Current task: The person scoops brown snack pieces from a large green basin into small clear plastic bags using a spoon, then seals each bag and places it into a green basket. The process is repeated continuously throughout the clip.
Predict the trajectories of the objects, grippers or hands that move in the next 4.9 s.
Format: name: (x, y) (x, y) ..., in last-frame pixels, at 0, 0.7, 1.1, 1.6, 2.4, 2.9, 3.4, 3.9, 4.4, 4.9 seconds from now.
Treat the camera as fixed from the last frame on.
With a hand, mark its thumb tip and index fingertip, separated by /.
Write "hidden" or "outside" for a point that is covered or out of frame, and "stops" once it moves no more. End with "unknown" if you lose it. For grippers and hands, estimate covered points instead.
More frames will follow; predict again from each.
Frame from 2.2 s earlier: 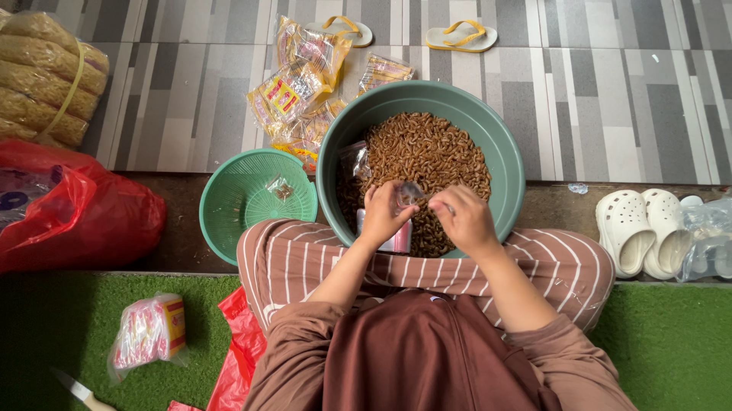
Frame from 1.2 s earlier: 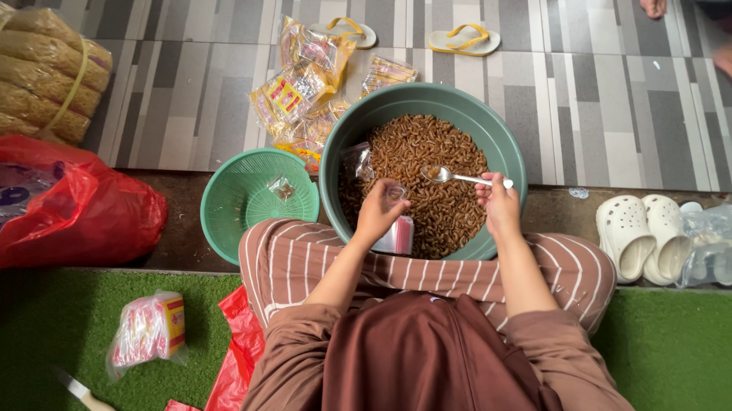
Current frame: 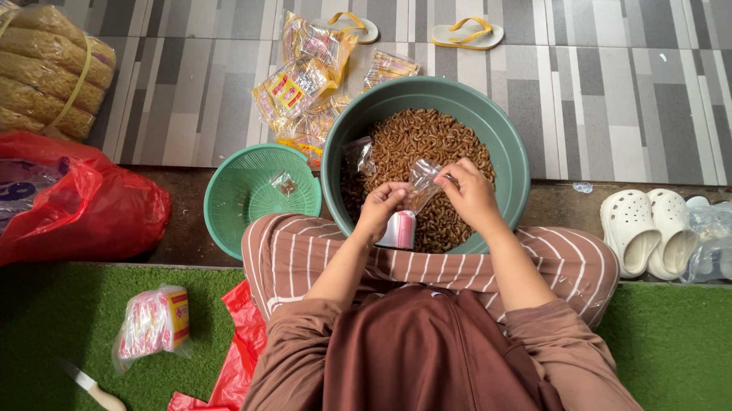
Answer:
metal spoon: (467, 191) (457, 193) (461, 184) (463, 179) (450, 174) (451, 176) (452, 177) (453, 178) (456, 186) (463, 174)
small clear zip bag: (420, 185) (392, 190) (391, 187) (390, 186) (399, 188) (404, 188) (409, 186) (377, 179) (370, 184) (385, 193)
left hand: (404, 191)/(409, 185) (389, 185)/(394, 180) (385, 184)/(388, 178) (379, 178)/(384, 178) (390, 182)/(394, 175) (399, 184)/(400, 173) (408, 204)/(408, 181) (381, 189)/(379, 166) (381, 190)/(369, 162) (407, 203)/(382, 176)
right hand: (436, 182)/(440, 183) (461, 158)/(456, 163) (480, 169)/(471, 174) (497, 168)/(482, 173) (459, 188)/(456, 183) (424, 180)/(427, 180) (431, 182)/(431, 177) (475, 164)/(468, 170) (488, 170)/(474, 177) (503, 161)/(486, 167)

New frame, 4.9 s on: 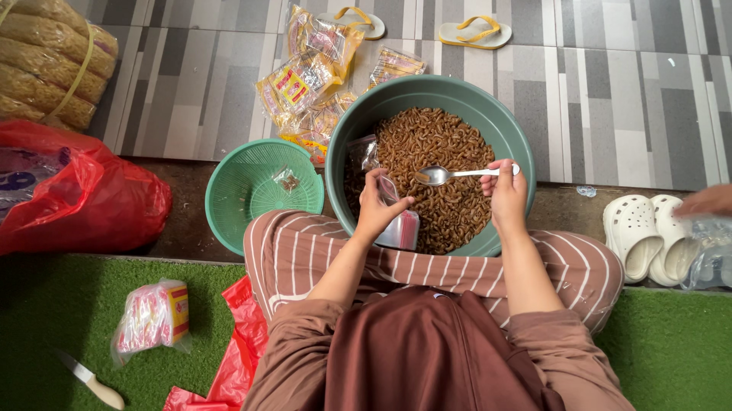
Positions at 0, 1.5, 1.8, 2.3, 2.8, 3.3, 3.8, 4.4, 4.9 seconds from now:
metal spoon: (467, 174) hidden hidden (491, 223) (489, 222) (497, 221) (474, 189) hidden hidden
small clear zip bag: (388, 192) (411, 194) (413, 195) (415, 199) (415, 203) (379, 183) (340, 191) (294, 201) (294, 201)
left hand: (410, 202)/(385, 175) (406, 191)/(400, 184) (402, 187)/(402, 187) (411, 193)/(409, 193) (418, 199)/(417, 200) (365, 172)/(364, 173) (260, 163)/(241, 153) (395, 212)/(400, 208) (396, 214)/(398, 214)
right hand: (507, 161)/(490, 167) (430, 195)/(434, 194) (428, 200)/(433, 198) (426, 201)/(431, 198) (420, 204)/(426, 199) (429, 202)/(434, 203) (460, 186)/(460, 182) (447, 196)/(448, 190) (445, 200)/(444, 195)

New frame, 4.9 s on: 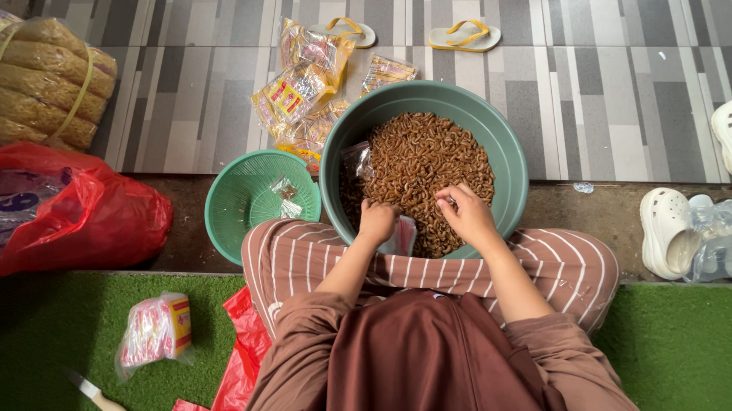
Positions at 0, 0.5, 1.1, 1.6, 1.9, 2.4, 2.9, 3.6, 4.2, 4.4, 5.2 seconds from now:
metal spoon: hidden hidden hidden hidden (485, 233) (499, 223) (466, 181) (474, 183) (459, 185) (432, 198) (471, 181)
small clear zip bag: hidden (415, 216) (416, 214) (418, 212) (420, 208) (428, 208) (391, 197) (392, 202) (398, 203) (403, 207) (387, 198)
left hand: (394, 218)/(396, 218) (408, 212)/(408, 208) (420, 206)/(410, 203) (418, 208)/(411, 211) (420, 207)/(414, 212) (432, 226)/(430, 192) (406, 206)/(397, 182) (407, 215)/(393, 192) (418, 217)/(399, 190) (420, 216)/(403, 186) (398, 195)/(391, 180)
right hand: (440, 203)/(439, 198) (424, 218)/(426, 211) (423, 212)/(427, 211) (422, 210)/(426, 211) (430, 203)/(432, 204) (430, 214)/(432, 199) (491, 167)/(485, 174) (500, 175)/(487, 179) (492, 170)/(475, 180) (450, 192)/(443, 196) (496, 173)/(483, 176)

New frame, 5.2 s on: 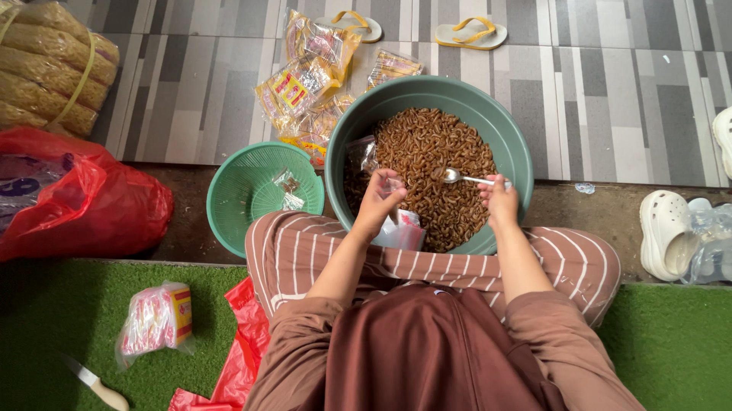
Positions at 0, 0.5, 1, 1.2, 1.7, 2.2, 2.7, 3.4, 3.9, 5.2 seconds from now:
metal spoon: (474, 179) (467, 175) (456, 182) (478, 202) hidden hidden hidden (468, 202) (467, 181) hidden
small clear zip bag: (391, 194) (398, 190) (403, 192) (410, 198) (427, 188) (422, 198) (422, 197) (399, 187) (399, 188) (418, 203)
left hand: (402, 192)/(395, 176) (422, 204)/(401, 179) (429, 203)/(403, 180) (431, 208)/(408, 184) (408, 194)/(415, 185) (407, 196)/(418, 185) (413, 196)/(424, 199) (388, 180)/(389, 184) (386, 181)/(388, 183) (411, 195)/(412, 196)
right hand: (499, 172)/(486, 174) (504, 165)/(487, 172) (448, 187)/(446, 186) (418, 211)/(418, 202) (446, 184)/(449, 183) (437, 190)/(439, 187) (437, 191)/(437, 188) (469, 164)/(459, 167) (487, 170)/(479, 175) (431, 201)/(436, 202)

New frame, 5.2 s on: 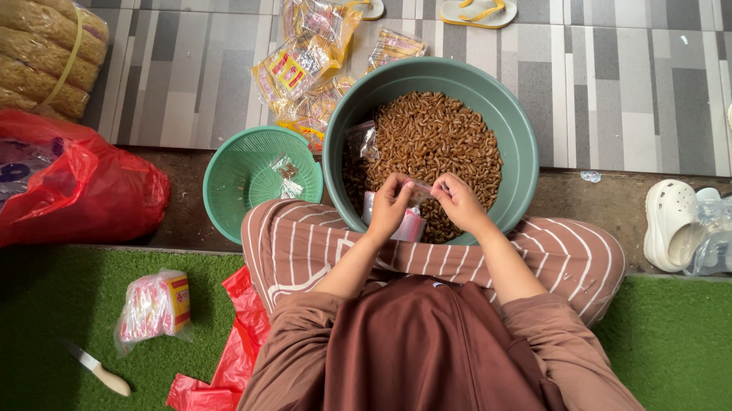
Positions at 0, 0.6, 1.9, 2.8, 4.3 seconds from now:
small clear zip bag: (419, 192) (417, 198) (256, 182) stops
small clear zip bag: hidden hidden hidden (417, 196) (429, 184)
left hand: (411, 184)/(412, 185) (420, 194)/(419, 195) (403, 212)/(407, 207) (400, 186)/(395, 179) (431, 210)/(428, 204)
right hand: (432, 190)/(436, 191) (424, 197)/(428, 192) (446, 184)/(443, 177) (430, 201)/(432, 201) (436, 197)/(431, 179)

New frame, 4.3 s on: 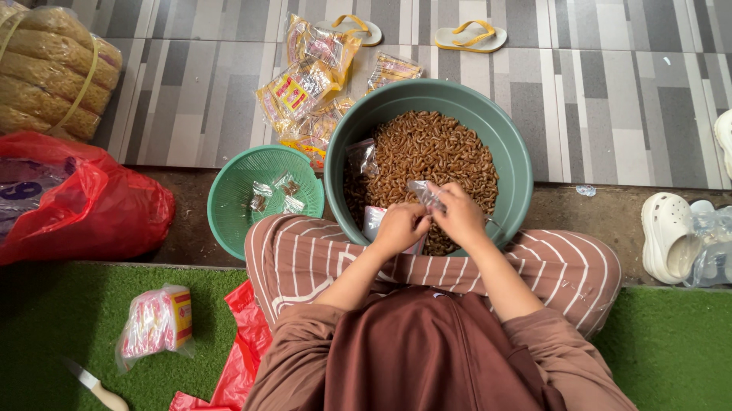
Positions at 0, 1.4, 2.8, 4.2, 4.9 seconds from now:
metal spoon: (489, 219) (456, 187) (448, 187) (466, 175) (449, 176)
small clear zip bag: (426, 195) (391, 195) (402, 203) (395, 197) (403, 201)
left hand: (429, 220)/(426, 216) (399, 196)/(383, 181) (414, 211)/(402, 188) (403, 202)/(395, 177) (413, 201)/(403, 176)
right hand: (433, 209)/(428, 191) (475, 175)/(464, 179) (469, 171)/(458, 180) (499, 168)/(483, 172) (445, 182)/(445, 182)

